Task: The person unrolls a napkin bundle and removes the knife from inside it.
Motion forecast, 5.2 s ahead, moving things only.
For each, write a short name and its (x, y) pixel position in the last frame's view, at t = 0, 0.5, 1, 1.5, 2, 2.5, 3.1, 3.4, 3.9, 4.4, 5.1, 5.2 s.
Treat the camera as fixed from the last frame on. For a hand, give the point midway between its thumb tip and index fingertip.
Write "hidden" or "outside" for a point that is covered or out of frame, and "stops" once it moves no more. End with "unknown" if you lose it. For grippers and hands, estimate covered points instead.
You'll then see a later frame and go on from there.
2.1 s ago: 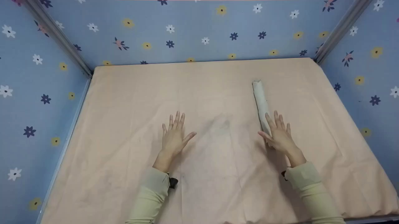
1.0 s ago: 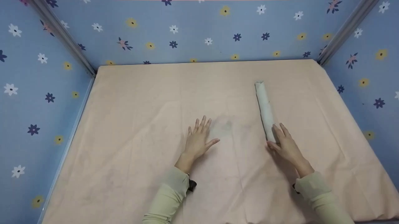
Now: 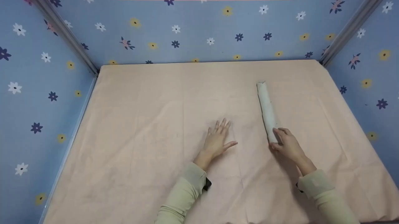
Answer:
right hand: (268, 133) (268, 132) (269, 131) (271, 131) (275, 130) (279, 130) (283, 130) (285, 131) (289, 130) (292, 129) (285, 132) (284, 132)

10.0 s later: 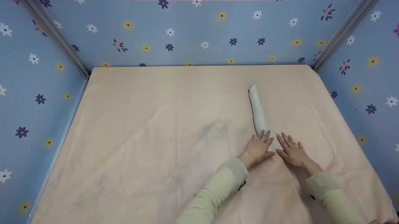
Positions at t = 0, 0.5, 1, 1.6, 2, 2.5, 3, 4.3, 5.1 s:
pale green cloth napkin: (260, 119) (259, 120) (256, 120) (254, 122) stops

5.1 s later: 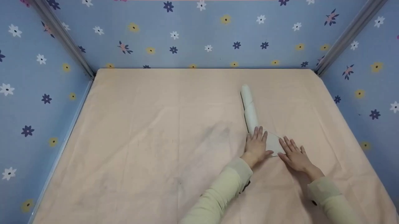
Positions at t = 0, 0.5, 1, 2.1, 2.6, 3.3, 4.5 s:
pale green cloth napkin: (254, 125) (253, 125) (252, 126) (251, 128) (250, 129) hidden (246, 132)

